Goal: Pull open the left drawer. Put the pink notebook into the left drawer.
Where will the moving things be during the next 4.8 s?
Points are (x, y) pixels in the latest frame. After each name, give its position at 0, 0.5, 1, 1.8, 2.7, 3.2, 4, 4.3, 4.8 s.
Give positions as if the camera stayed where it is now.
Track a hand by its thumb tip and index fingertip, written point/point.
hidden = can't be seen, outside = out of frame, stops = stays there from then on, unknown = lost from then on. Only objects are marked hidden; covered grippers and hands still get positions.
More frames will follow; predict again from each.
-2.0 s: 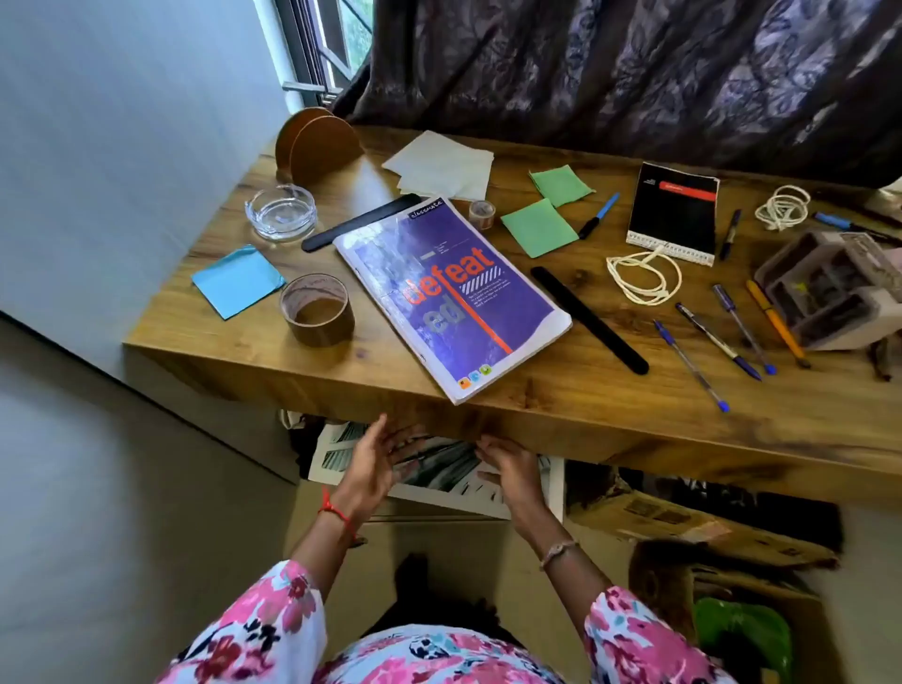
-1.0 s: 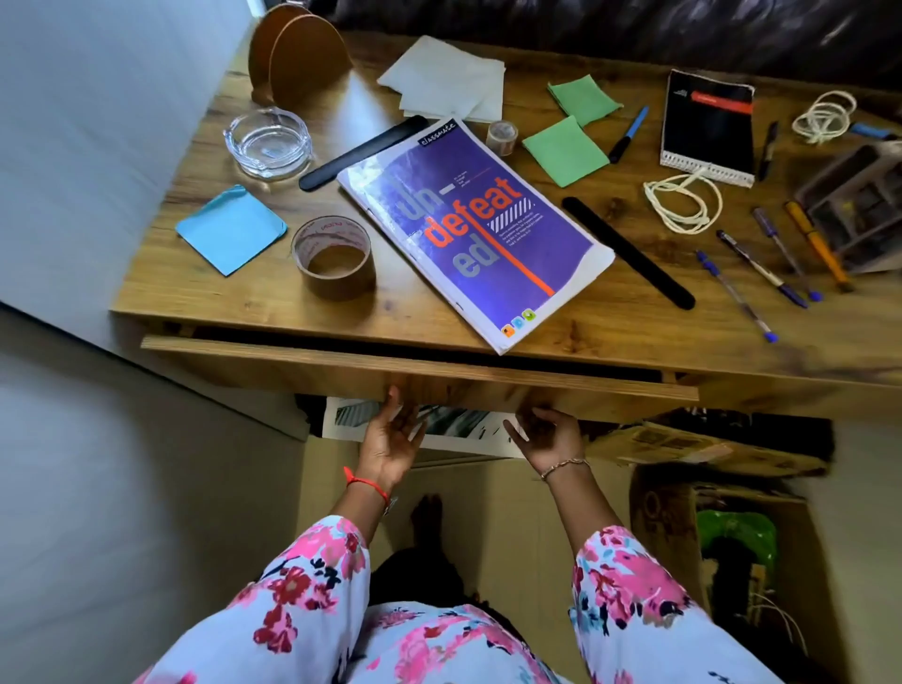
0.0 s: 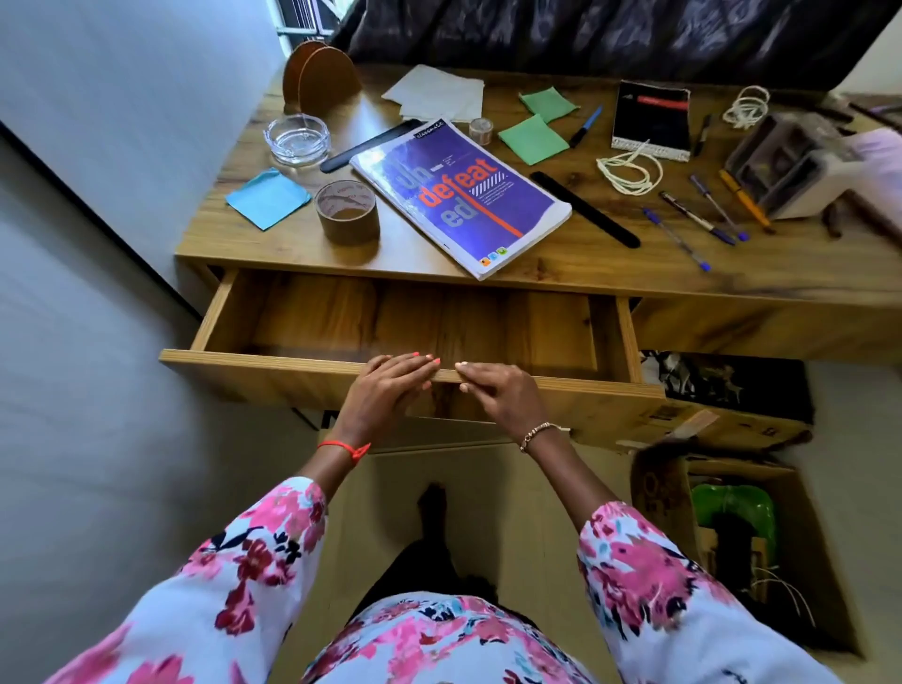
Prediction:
wooden drawer: (416, 348) (412, 381) (406, 418) (385, 476) (378, 520) (375, 515) (346, 371) stops
left hand: (425, 384)/(435, 362) (421, 435)/(428, 412) (411, 506)/(423, 479) (404, 617)/(417, 575) outside/(412, 652) outside/(417, 618) (673, 671)/(632, 535) outside/(854, 522) outside
right hand: (464, 387)/(457, 363) (459, 435)/(454, 410) (456, 508)/(456, 478) (439, 601)/(446, 589) (438, 675)/(444, 669) (437, 645)/(448, 630) (672, 628)/(685, 556) (898, 637)/outside outside

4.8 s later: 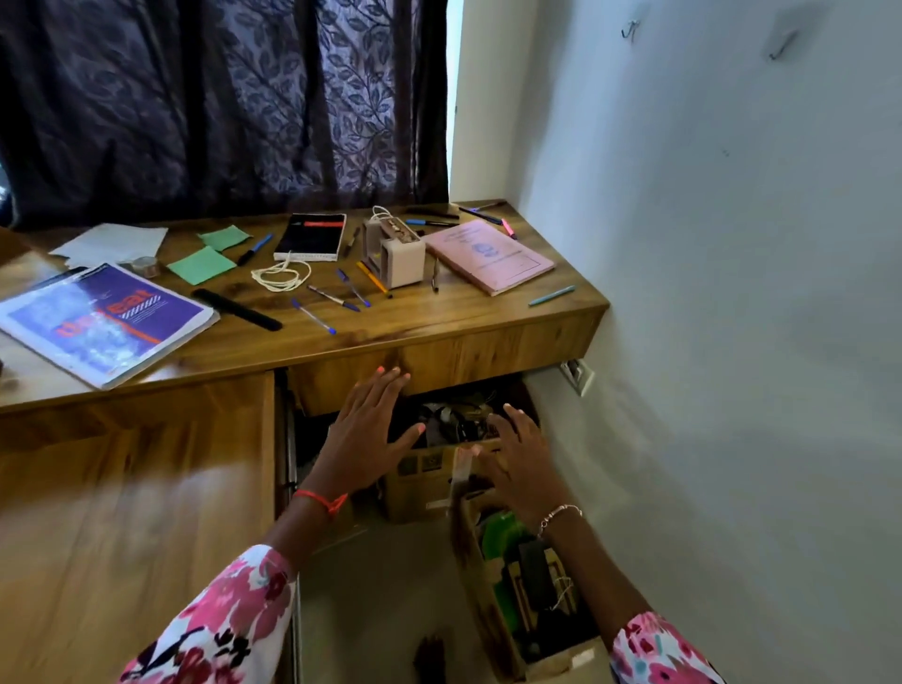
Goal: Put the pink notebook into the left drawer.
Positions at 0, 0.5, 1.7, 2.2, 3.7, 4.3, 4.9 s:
pink record notebook: (488, 255) (488, 255) (485, 255) (487, 252) (366, 329) (234, 474) (105, 539)
left hand: (421, 421)/(407, 368) (446, 353)/(433, 320) (474, 261)/(472, 258) (486, 254)/(469, 259) (325, 375)/(299, 324) (156, 548)/(102, 504) outside
right hand: (476, 444)/(486, 414) (497, 368)/(505, 354) (517, 261)/(536, 251) (519, 260)/(537, 255) (412, 314)/(416, 301) (281, 441)/(295, 421) (140, 503)/(190, 468)

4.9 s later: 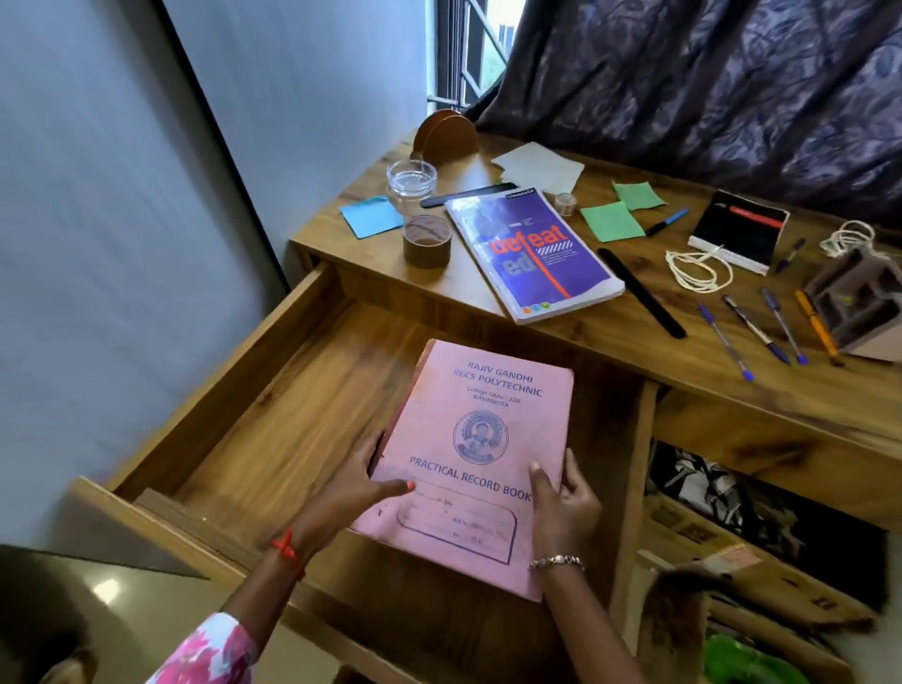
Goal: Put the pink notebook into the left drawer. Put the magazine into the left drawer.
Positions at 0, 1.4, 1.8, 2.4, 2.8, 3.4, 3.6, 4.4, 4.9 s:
pink record notebook: (475, 458) (349, 375) stops
purple 'undefeated' magazine: (531, 251) (531, 251) (531, 251) (525, 248) (528, 246) (563, 276) (546, 326) (509, 412) (511, 413)
left hand: (415, 482)/(387, 425) (301, 432)/(298, 373) (362, 396)/(354, 336) (461, 297)/(456, 266) (461, 296)/(459, 268) (433, 257)/(439, 256) (420, 264)/(434, 263) (415, 413)/(432, 382) (427, 429)/(450, 392)
right hand: (529, 465)/(568, 451) (379, 399)/(395, 392) (456, 356)/(455, 360) (528, 297)/(527, 308) (524, 285)/(534, 286) (576, 351)/(585, 329) (587, 419)/(599, 391) (592, 462)/(610, 441) (520, 484)/(536, 441)

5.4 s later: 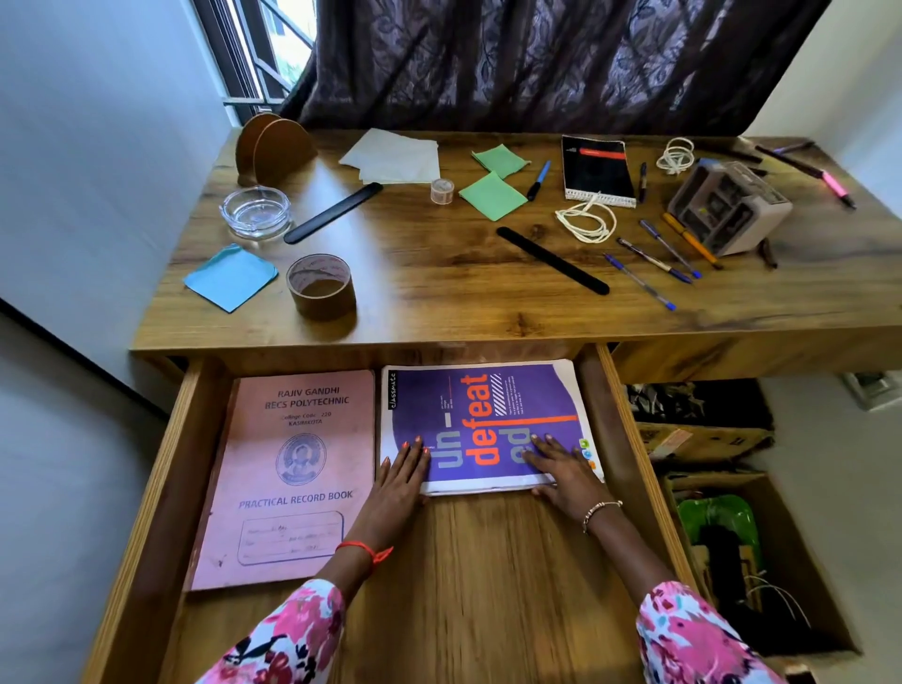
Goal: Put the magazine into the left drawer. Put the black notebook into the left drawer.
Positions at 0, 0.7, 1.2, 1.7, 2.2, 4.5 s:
left hand: (420, 484)/(423, 439) (432, 485)/(426, 433) (522, 504)/(522, 451) (748, 525)/(732, 465) (795, 472)/(773, 418) (592, 167)/(579, 183)
right hand: (535, 482)/(521, 439) (525, 495)/(518, 448) (588, 512)/(585, 485) (830, 557)/(805, 511) outside/(874, 500) (632, 190)/(632, 193)

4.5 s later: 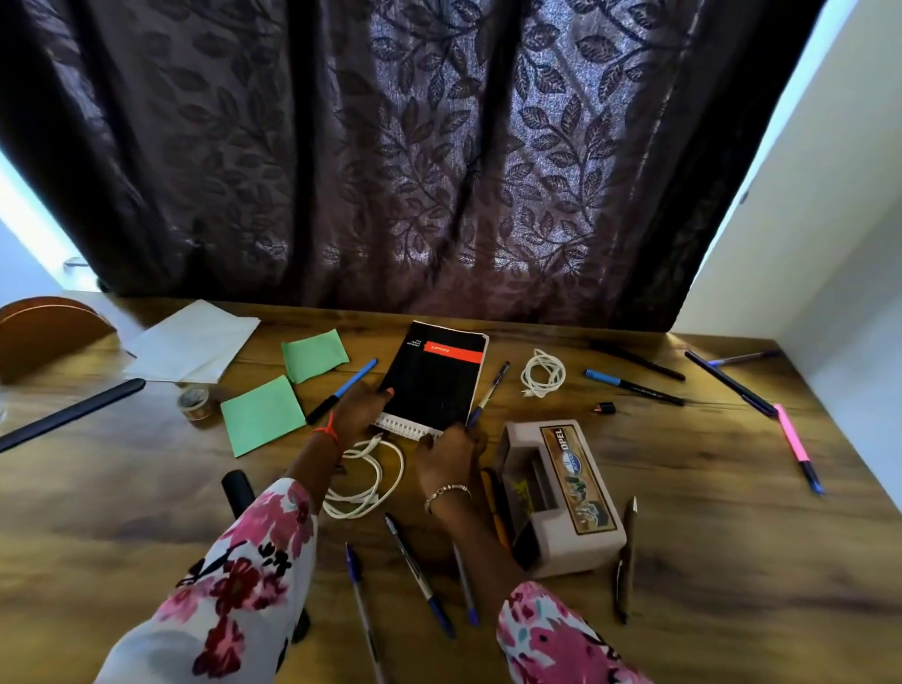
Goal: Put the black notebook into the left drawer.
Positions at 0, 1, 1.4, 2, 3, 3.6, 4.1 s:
black spiral notebook: (433, 379) (307, 597) outside outside outside outside outside
left hand: (390, 389)/(383, 404) (138, 642)/(162, 602) outside outside outside outside outside
right hand: (430, 434)/(445, 430) (432, 535)/(425, 525) outside outside outside outside outside

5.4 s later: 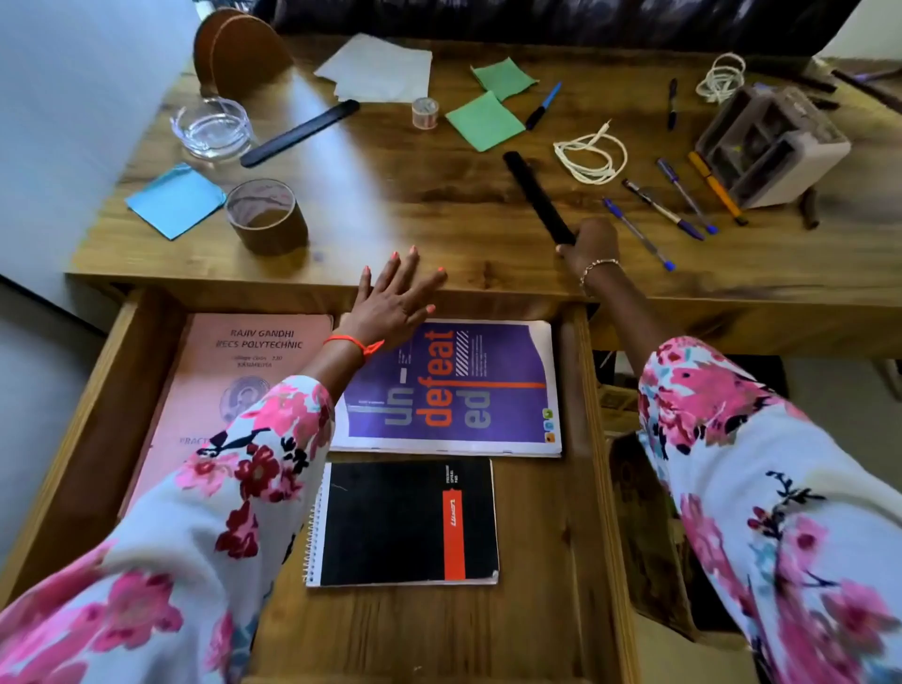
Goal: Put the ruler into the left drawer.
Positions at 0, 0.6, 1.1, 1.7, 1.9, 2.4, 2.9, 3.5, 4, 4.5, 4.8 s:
black ruler: (543, 205) (520, 455) (528, 543) (518, 553) (518, 545) (521, 533) (539, 518) stops
black ruler: (300, 133) (300, 133) (300, 133) (300, 133) (300, 133) (300, 133) (300, 133) (300, 133) (300, 133) (298, 133) (330, 158)
left hand: (430, 305)/(437, 264) (491, 434)/(477, 389) (516, 557)/(514, 498) (500, 555)/(511, 525) (477, 567)/(494, 568) (437, 584)/(449, 554) (412, 540)/(402, 486) (229, 335)/(196, 275) (244, 315)/(219, 240) stops
right hand: (557, 246)/(575, 234) (532, 547)/(535, 527) (539, 605)/(548, 577) (534, 607)/(530, 595) (531, 606)/(528, 599) (526, 608)/(530, 600) (520, 525)/(521, 520) (372, 291)/(379, 296) (324, 183)/(313, 163) (306, 155)/(272, 116) (312, 166)/(309, 151)

